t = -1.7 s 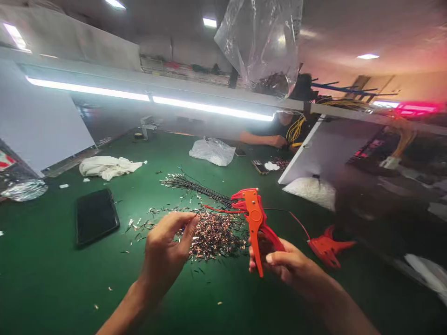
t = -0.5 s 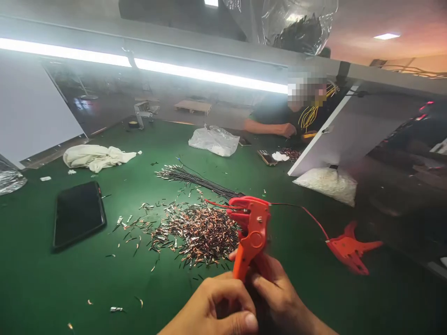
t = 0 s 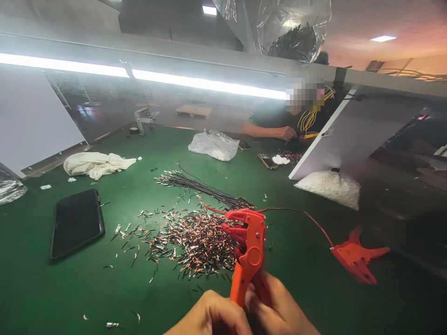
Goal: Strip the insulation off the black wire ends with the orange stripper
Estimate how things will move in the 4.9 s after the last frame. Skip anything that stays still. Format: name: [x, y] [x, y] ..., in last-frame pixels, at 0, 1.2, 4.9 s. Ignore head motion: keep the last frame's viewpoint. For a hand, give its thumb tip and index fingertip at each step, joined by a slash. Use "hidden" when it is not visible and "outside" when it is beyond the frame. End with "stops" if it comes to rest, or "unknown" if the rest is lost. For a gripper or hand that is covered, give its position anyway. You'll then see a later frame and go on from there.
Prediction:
left hand: outside outside [194, 256]/[196, 269]
right hand: [239, 290]/[239, 291] [259, 333]/[225, 279] unknown

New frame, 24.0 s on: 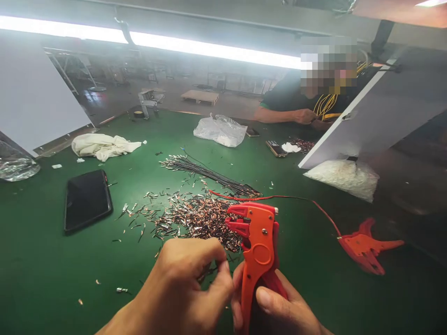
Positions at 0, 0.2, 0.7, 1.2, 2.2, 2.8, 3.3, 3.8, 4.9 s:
orange wire stripper: [261, 254] [258, 257] [266, 238] [276, 241] hidden [264, 257] [263, 258] [261, 254] [259, 262]
thin black wire: [226, 254] [228, 257] [258, 284] hidden hidden [244, 248] [248, 253] hidden [240, 258]
left hand: [220, 261]/[218, 285] [222, 250]/[217, 278] [243, 283]/[250, 301] outside [227, 233]/[226, 250] [241, 257]/[237, 286] [245, 264]/[240, 293] [236, 258]/[238, 281] [241, 253]/[235, 282]
right hand: [259, 293]/[233, 290] [256, 292]/[233, 288] [272, 309]/[246, 263] [278, 328]/[245, 273] unknown

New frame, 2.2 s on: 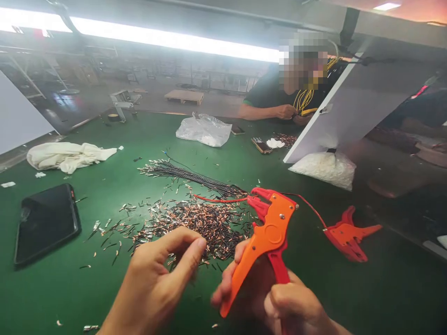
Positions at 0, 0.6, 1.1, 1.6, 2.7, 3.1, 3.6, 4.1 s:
orange wire stripper: hidden [250, 269] [250, 269] [248, 263] [246, 274] [250, 271] [272, 258] [265, 248]
thin black wire: hidden [227, 263] [233, 266] hidden [222, 276] [220, 265] [259, 331] hidden
left hand: [209, 247]/[208, 266] [224, 274]/[221, 310] [230, 280]/[225, 316] [220, 273]/[225, 299] [222, 271]/[218, 305] [217, 263]/[209, 300] [250, 324]/outside [234, 277]/[214, 302]

